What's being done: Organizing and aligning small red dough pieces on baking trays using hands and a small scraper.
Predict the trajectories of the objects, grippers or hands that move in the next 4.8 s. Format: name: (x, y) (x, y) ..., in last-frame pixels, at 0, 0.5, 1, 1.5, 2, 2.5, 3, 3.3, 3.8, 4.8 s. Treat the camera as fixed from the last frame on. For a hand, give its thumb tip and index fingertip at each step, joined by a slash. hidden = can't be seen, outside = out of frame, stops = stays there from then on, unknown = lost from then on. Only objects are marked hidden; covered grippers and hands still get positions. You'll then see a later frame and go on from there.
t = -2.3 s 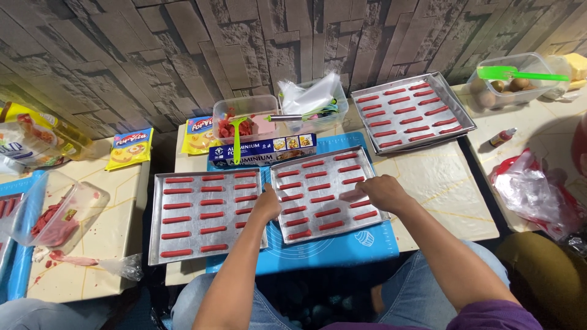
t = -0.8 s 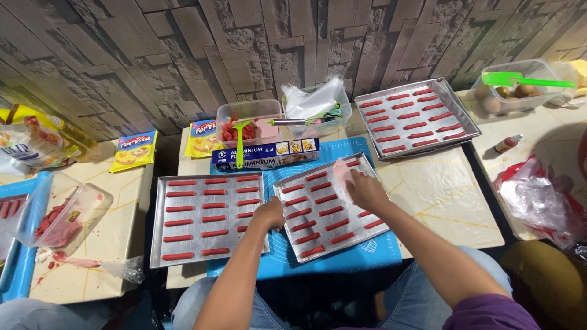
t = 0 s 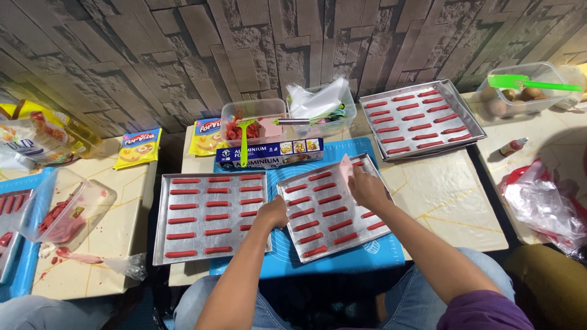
pink plastic dough scraper: (347, 170) (371, 160) (368, 161) (372, 163) (377, 179) (377, 191) (436, 139) (441, 142) (417, 142) (425, 143)
metal baking tray with red dough sticks: (419, 119) (419, 119) (419, 119) (419, 119) (419, 119) (419, 119) (419, 119) (419, 119) (390, 132) (351, 191)
left hand: (287, 221)/(279, 205) (285, 223)/(278, 203) (286, 222)/(278, 203) (287, 221)/(278, 203) (291, 210)/(276, 196) (287, 208)/(273, 194) (279, 200)/(277, 186) (332, 191)/(335, 187) (351, 156)/(343, 157) (285, 193)/(288, 190)
right hand: (349, 178)/(353, 175) (374, 169)/(377, 168) (369, 173)/(375, 171) (373, 174)/(376, 170) (369, 196)/(374, 187) (370, 208)/(376, 195) (433, 140)/(440, 136) (442, 140)/(440, 147) (416, 144)/(421, 144) (426, 147)/(428, 142)

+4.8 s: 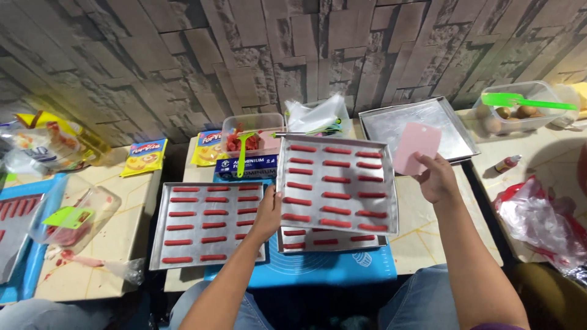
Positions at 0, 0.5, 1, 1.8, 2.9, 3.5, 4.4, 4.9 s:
pink plastic dough scraper: (416, 148) (382, 185) (369, 204) (373, 177) (333, 192) (328, 190) (327, 169) (324, 172)
metal baking tray with red dough sticks: (336, 184) (328, 213) (334, 220) (328, 220) stops
left hand: (279, 192)/(283, 189) (273, 185)/(282, 182) (289, 187)/(294, 189) (271, 191)/(274, 184) (275, 199)/(274, 185) (275, 199)/(276, 183) (275, 200)/(275, 182) (312, 187)/(313, 185)
right hand: (416, 152)/(419, 148) (385, 189)/(383, 186) (370, 208)/(366, 205) (373, 183)/(378, 179) (341, 185)/(335, 187) (341, 184)/(330, 181) (330, 172)/(331, 169) (329, 174)/(328, 169)

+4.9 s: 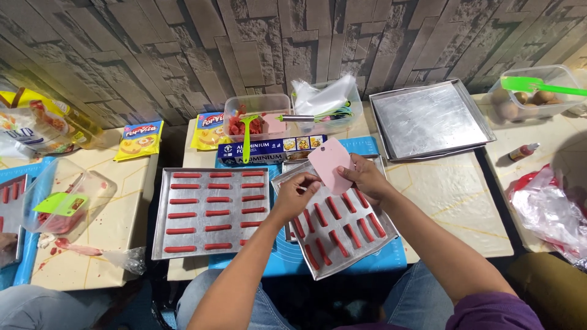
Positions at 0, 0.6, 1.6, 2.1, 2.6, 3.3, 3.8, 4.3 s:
pink plastic dough scraper: (332, 165) (328, 168) (322, 188) (311, 194) (300, 198) (301, 204) (335, 189) (337, 193)
left hand: (320, 182)/(321, 180) (313, 181)/(312, 183) (279, 201)/(273, 181) (280, 199)/(274, 180) (279, 199)/(273, 181) (281, 200)/(278, 176) (281, 193)/(280, 179) (282, 194)/(280, 179)
right hand: (338, 168)/(337, 161) (336, 181)/(339, 158) (338, 183)/(328, 182) (325, 187)/(318, 188) (313, 189)/(309, 193) (317, 198)/(310, 202) (352, 183)/(337, 182) (352, 191)/(342, 189)

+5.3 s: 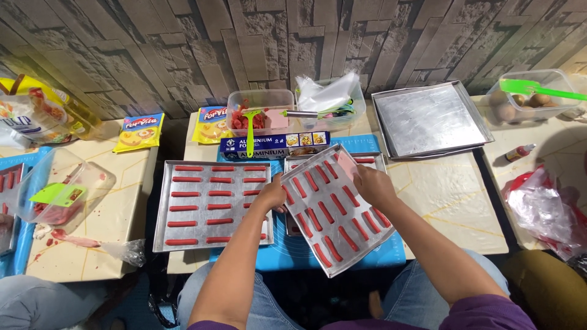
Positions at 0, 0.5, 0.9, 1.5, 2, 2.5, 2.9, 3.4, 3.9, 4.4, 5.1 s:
pink plastic dough scraper: (347, 166) (337, 172) (331, 172) (327, 172) (328, 167) (326, 171) (328, 173) (330, 167) (325, 180) (321, 171) (336, 189)
right hand: (352, 177)/(355, 171) (341, 183)/(345, 178) (336, 182)/(340, 178) (331, 183)/(336, 178) (335, 181)/(337, 178) (330, 181)/(334, 180) (333, 185)/(336, 185) (332, 180)/(336, 180) (328, 193)/(334, 191) (324, 182)/(330, 178) (340, 204)/(346, 196)

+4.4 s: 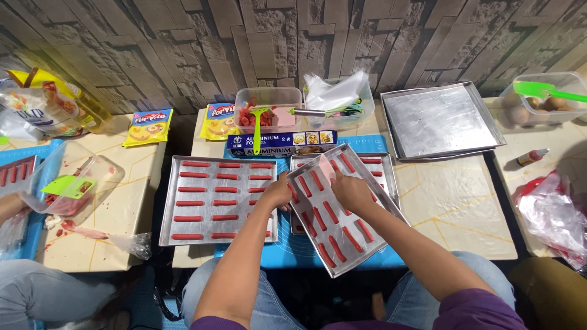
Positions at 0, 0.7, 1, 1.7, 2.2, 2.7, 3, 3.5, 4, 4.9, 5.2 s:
pink plastic dough scraper: (327, 171) (342, 189) (339, 190) (326, 176) (318, 178) (330, 178) (346, 184) (339, 192) (333, 191) (336, 182) (330, 187)
right hand: (330, 182)/(336, 178) (345, 204)/(352, 197) (343, 204)/(348, 197) (329, 189)/(334, 190) (317, 185)/(324, 188) (331, 192)/(338, 191) (347, 198)/(354, 197) (345, 209)/(349, 200) (340, 205)/(344, 202) (342, 194)/(346, 191) (336, 199)/(340, 196)

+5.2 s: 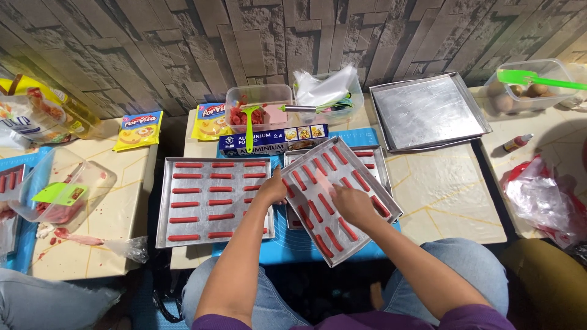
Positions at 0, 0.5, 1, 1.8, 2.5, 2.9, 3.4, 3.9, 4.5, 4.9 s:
pink plastic dough scraper: (325, 182) (323, 174) (312, 167) (312, 188) (316, 191) (319, 187) (300, 176) (305, 170) (309, 194) (306, 194)
right hand: (331, 194)/(335, 191) (328, 186)/(332, 188) (316, 177)/(322, 179) (318, 203)/(325, 203) (323, 201)/(329, 202) (323, 198)/(330, 197) (300, 185)/(308, 187) (307, 183)/(315, 185) (314, 208)/(320, 207) (312, 207)/(318, 206)

